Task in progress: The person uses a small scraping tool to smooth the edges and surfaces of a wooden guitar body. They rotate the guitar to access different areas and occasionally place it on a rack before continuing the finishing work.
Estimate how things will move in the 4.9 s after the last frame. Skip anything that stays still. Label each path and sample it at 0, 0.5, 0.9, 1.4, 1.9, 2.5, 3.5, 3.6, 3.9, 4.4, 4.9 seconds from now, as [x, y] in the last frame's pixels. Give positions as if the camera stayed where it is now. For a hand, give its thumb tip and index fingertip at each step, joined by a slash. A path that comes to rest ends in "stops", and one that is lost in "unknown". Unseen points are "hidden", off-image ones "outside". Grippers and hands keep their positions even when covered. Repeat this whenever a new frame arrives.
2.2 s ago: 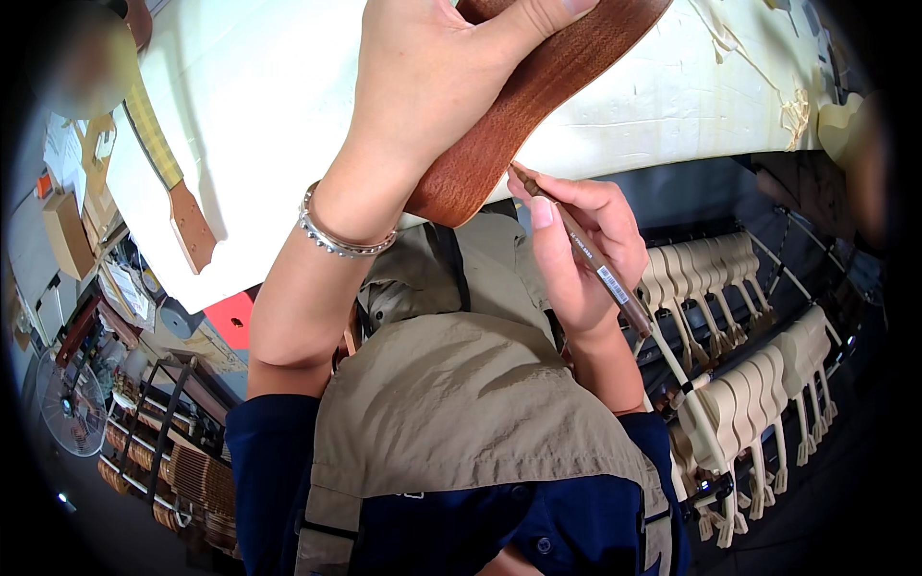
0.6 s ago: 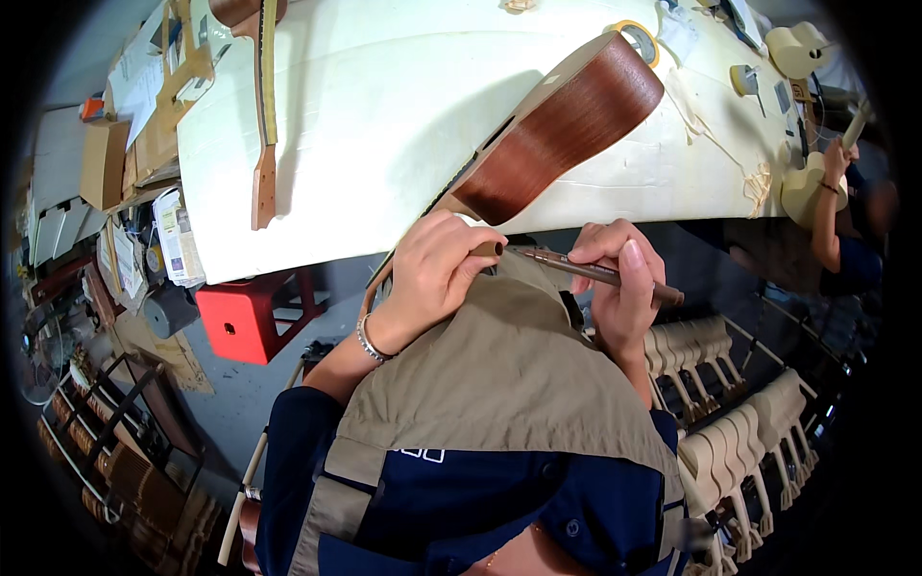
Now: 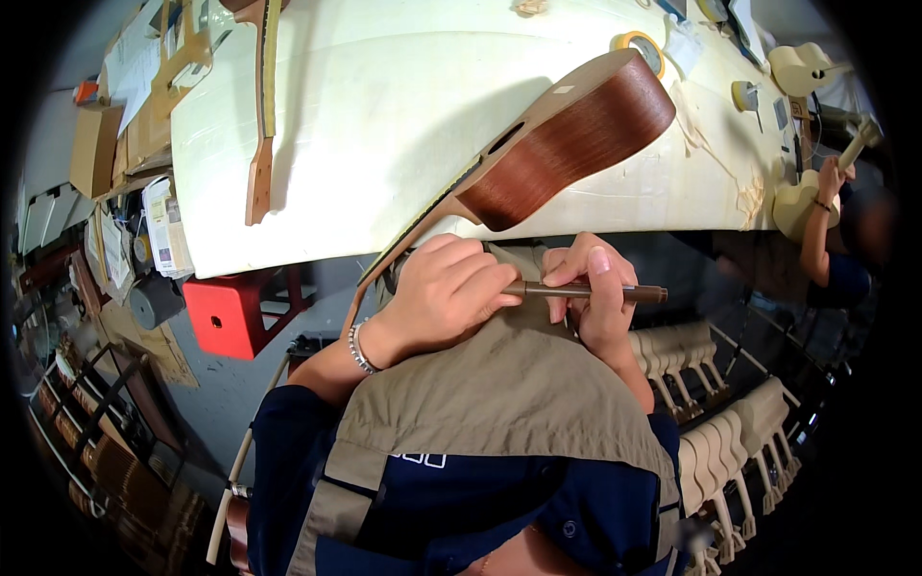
mahogany ukulele: [555, 148] [555, 148] [512, 131] [551, 190] [573, 185] [566, 172] [470, 351] [473, 352] [474, 349] [459, 192] [425, 171]
brown pen-shaped tool: [583, 291] [699, 191] [673, 97] [636, 151] [614, 174] [626, 161] [637, 200] [635, 203] [624, 212] [582, 180] [608, 126]
brown pen cap: [513, 288] [671, 153] [658, 70] hidden hidden [612, 130] [612, 124] [606, 130] [585, 146] [608, 113] [616, 103]
left hand: [520, 301]/[503, 273] [481, 255]/[488, 249] [374, 217]/[400, 203] [391, 241]/[381, 189] [622, 81]/[526, 70] [225, 159]/[248, 118] [300, 322]/[322, 298] [302, 324]/[324, 301] [295, 314]/[316, 295] [257, 331]/[265, 289] [258, 274]/[247, 249]
right hand: [596, 249]/[557, 287] [735, 206]/[696, 184] [686, 97]/[663, 89] [635, 122]/[598, 119] [604, 148]/[573, 142] [628, 151]/[604, 152] [619, 325]/[631, 227] [618, 325]/[631, 233] [611, 323]/[629, 242] [578, 188]/[556, 123] [590, 142]/[599, 117]

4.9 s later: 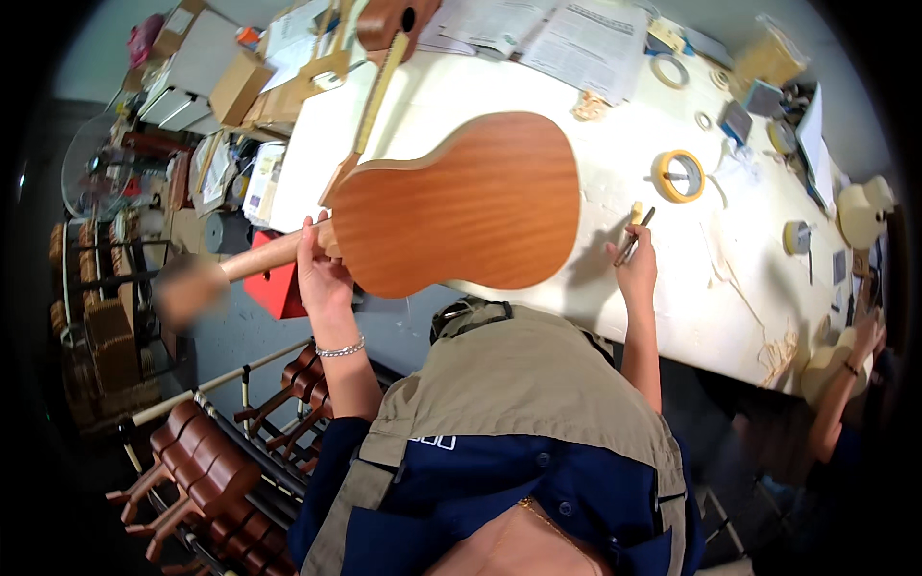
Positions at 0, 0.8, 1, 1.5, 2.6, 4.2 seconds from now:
mahogany ukulele: [439, 213] [479, 205] [493, 207] [526, 236] [581, 236] [531, 216]
brown pen-shaped tool: [634, 238] [651, 230] stops
left hand: [306, 230]/[310, 214] [320, 223]/[332, 201] [340, 214]/[348, 190] [356, 237]/[362, 201] [478, 223]/[472, 192] [293, 199]/[366, 150]
right hand: [613, 249]/[629, 228] [644, 215]/[588, 211] [646, 222]/[594, 215] [620, 277]/[621, 230] unknown

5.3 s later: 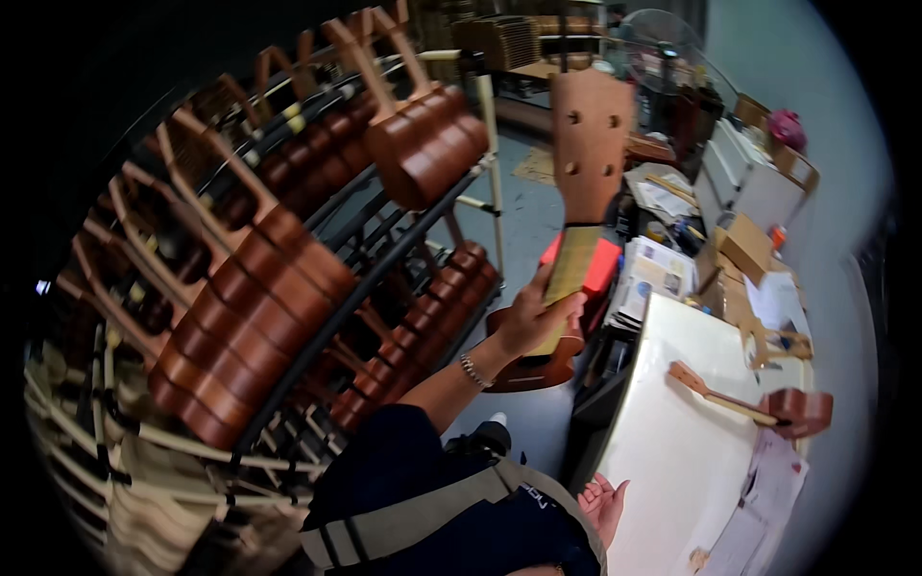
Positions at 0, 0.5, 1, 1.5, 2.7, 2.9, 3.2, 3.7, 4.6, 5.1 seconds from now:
mahogany ukulele: [545, 338] [410, 217] [320, 221] [318, 237] [325, 240] [325, 240] [325, 240] [325, 240] hidden hidden
mahogany ukulele with engraved rosette: [408, 158] [408, 158] [408, 158] [408, 158] [403, 159] [490, 205] [608, 345] [627, 486] [610, 490] [634, 503]
left hand: [577, 299]/[578, 272] [331, 125]/[322, 116] [261, 126]/[250, 122] [256, 149]/[232, 132] [429, 102]/[407, 110] [487, 138]/[452, 130] [590, 262]/[597, 255] [671, 379]/[683, 396] [712, 410]/[717, 401] [713, 446]/[741, 423]
right hand: [632, 480]/[597, 475] [628, 405]/[603, 405] [606, 398]/[585, 397] [610, 389]/[592, 386] [619, 415]/[605, 412] [619, 424]/[604, 422] [643, 461]/[627, 443] outside/[626, 555] outside/[605, 566] outside

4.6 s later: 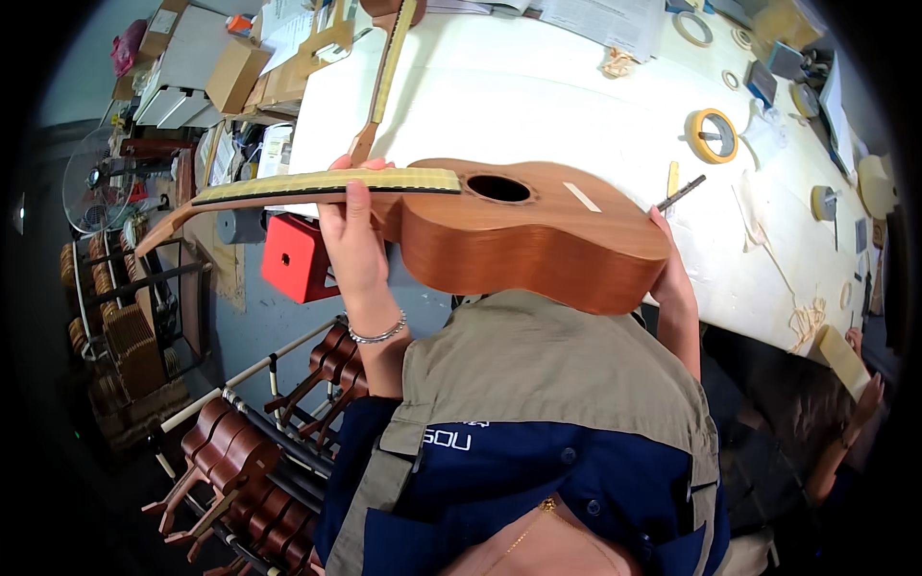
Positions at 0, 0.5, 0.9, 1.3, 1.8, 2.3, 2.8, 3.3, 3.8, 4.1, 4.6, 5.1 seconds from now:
mahogany ukulele with engraved rosette: [511, 230] [526, 198] [559, 178] [542, 190] [499, 202] [482, 205] [491, 145] [518, 157] [538, 174] [481, 154] [519, 172] [537, 181]
brown pen-shaped tool: [680, 194] [680, 194] [680, 194] [680, 194] [680, 194] [680, 194] [680, 196] [665, 135] [655, 134] [750, 219] [672, 250] [677, 247]
brown pen cap: [696, 183] [696, 183] [696, 183] [696, 183] [696, 183] [696, 183] [697, 177] [605, 94] [544, 99] outside outside outside
left hand: [349, 178]/[345, 156] [382, 197]/[347, 136] [431, 208]/[379, 117] [383, 201]/[356, 148] [328, 215]/[306, 198] [319, 201]/[279, 190] [388, 38]/[351, 36] [468, 38]/[488, 15] [518, 47]/[511, 63] outside outside outside
right hand: [655, 206]/[621, 210] [658, 226]/[641, 195] [635, 204]/[655, 167] [628, 209]/[653, 166] [611, 217]/[638, 161] [596, 229]/[609, 180] [674, 190]/[685, 175] [681, 116]/[634, 97] [641, 82]/[603, 98] [745, 190]/[730, 148] [629, 219]/[638, 185] [625, 210]/[641, 183]

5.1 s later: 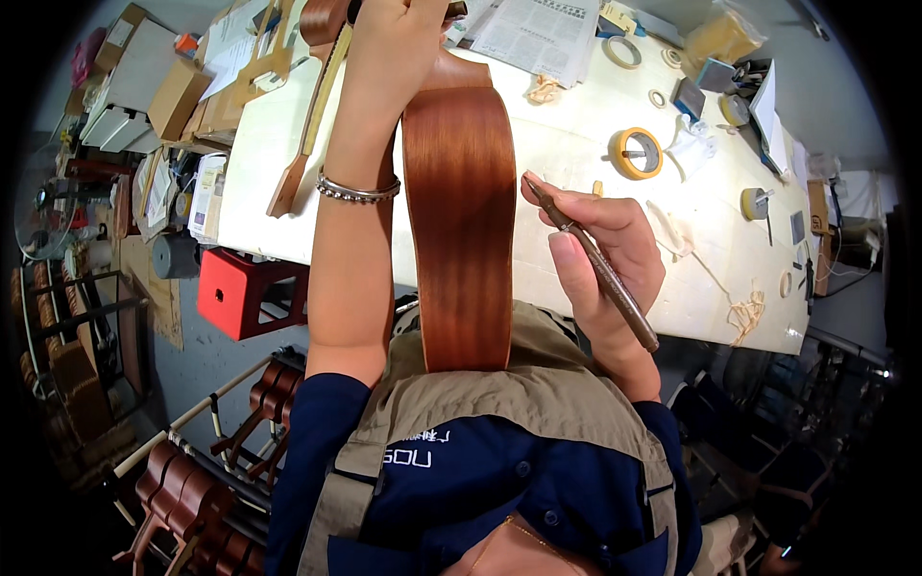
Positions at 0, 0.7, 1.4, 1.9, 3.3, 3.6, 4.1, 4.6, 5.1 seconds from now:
brown pen-shaped tool: [594, 262] [598, 251] [598, 253] [598, 254] [588, 267] [587, 262] [583, 264] [581, 264] [576, 268]

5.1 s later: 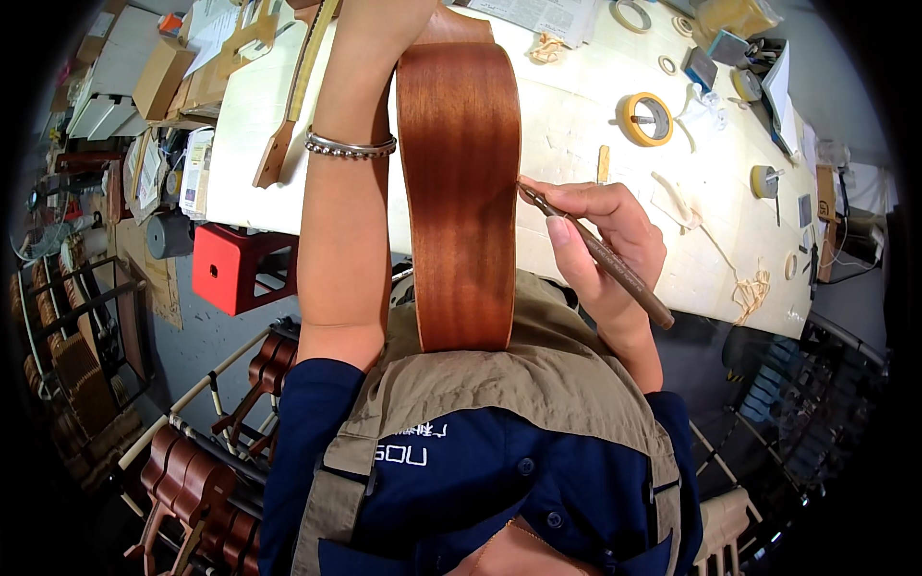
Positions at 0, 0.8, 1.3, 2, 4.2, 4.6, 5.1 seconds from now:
brown pen-shaped tool: [598, 251] [597, 251] [594, 256] [594, 254] [592, 263] [592, 264] [594, 271]
right hand: [547, 220]/[552, 200] [548, 219]/[552, 202] [547, 228]/[550, 211] [550, 226]/[552, 209] [543, 237]/[544, 223] [545, 235]/[544, 219] [545, 241]/[547, 231]

